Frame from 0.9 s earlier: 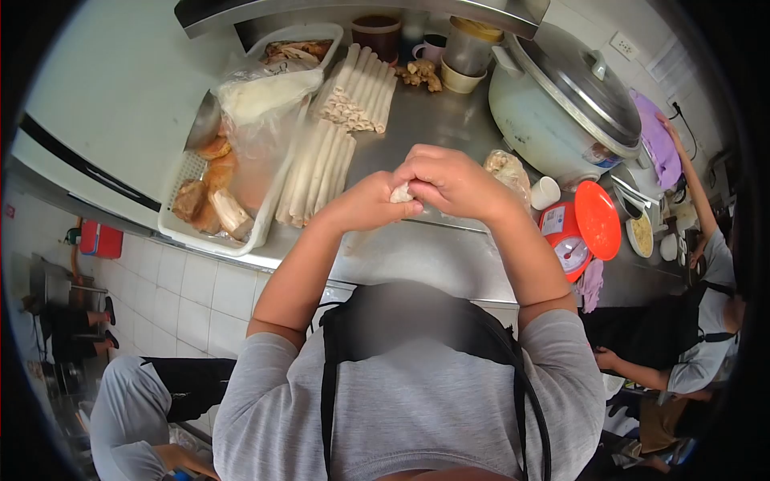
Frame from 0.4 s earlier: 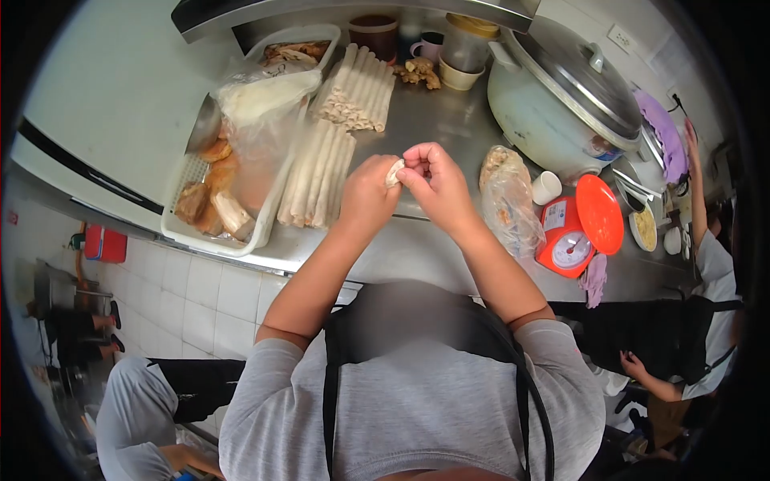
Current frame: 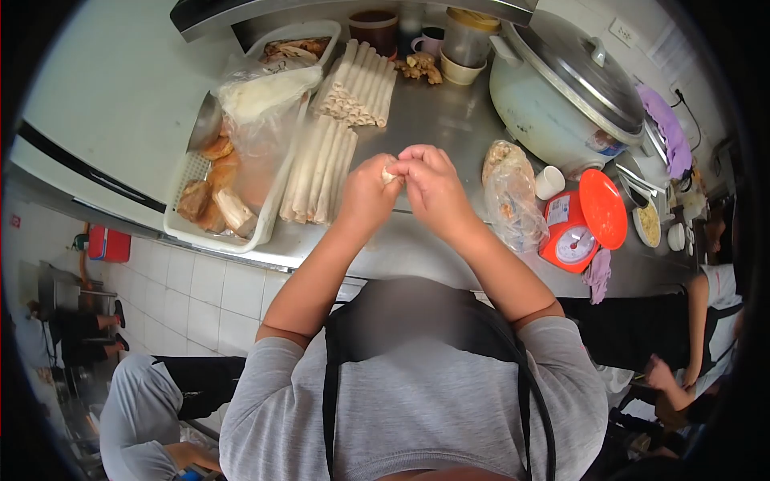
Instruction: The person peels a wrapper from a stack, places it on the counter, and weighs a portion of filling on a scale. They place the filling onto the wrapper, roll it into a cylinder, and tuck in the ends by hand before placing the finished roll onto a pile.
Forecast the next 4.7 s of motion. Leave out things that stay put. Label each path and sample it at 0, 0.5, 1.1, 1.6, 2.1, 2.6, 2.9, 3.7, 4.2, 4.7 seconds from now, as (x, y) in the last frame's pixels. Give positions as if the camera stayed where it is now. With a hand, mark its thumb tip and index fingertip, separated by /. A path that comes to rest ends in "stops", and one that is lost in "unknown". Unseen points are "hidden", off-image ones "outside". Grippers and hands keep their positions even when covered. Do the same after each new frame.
rolled spring roll: (390, 178) (398, 173) (397, 173) (391, 182) (402, 114) (397, 105) stops
thin round white wrapper: (271, 91) (271, 91) (271, 91) (271, 91) (271, 91) (271, 91) (271, 91) (249, 81) (338, 173) (405, 180)
left hand: (401, 174)/(397, 171) (410, 162)/(404, 142) (415, 169)/(410, 167) (356, 115)/(375, 113) (247, 168)/(259, 160) (239, 169)/(243, 162) (251, 146)/(250, 145) (217, 53)/(236, 58) (306, 147)/(312, 144) (330, 144)/(338, 139)
right hand: (405, 179)/(399, 173) (393, 205)/(386, 180) (407, 193)/(402, 165) (383, 204)/(382, 181) (398, 104)/(398, 104) (393, 118)/(402, 113) (396, 144)/(400, 134) (344, 129)/(340, 126) (359, 174)/(354, 169) (480, 182)/(479, 177)

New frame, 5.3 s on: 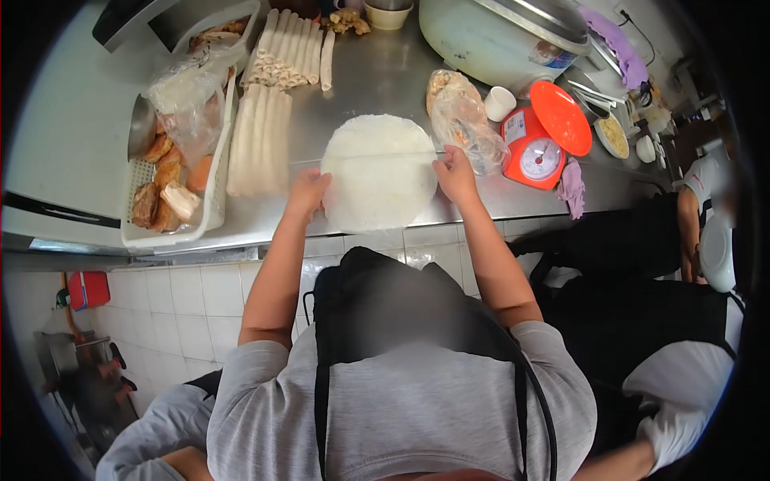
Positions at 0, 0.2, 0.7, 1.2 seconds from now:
thin round white wrapper: (379, 172) (384, 168) (399, 169) (373, 143)
left hand: (328, 178)/(324, 174) (350, 175)/(334, 162) (374, 174)/(368, 140) (332, 169)/(341, 161)
right hand: (434, 162)/(444, 151) (380, 209)/(388, 169) (422, 164)/(422, 159) (441, 156)/(430, 150)

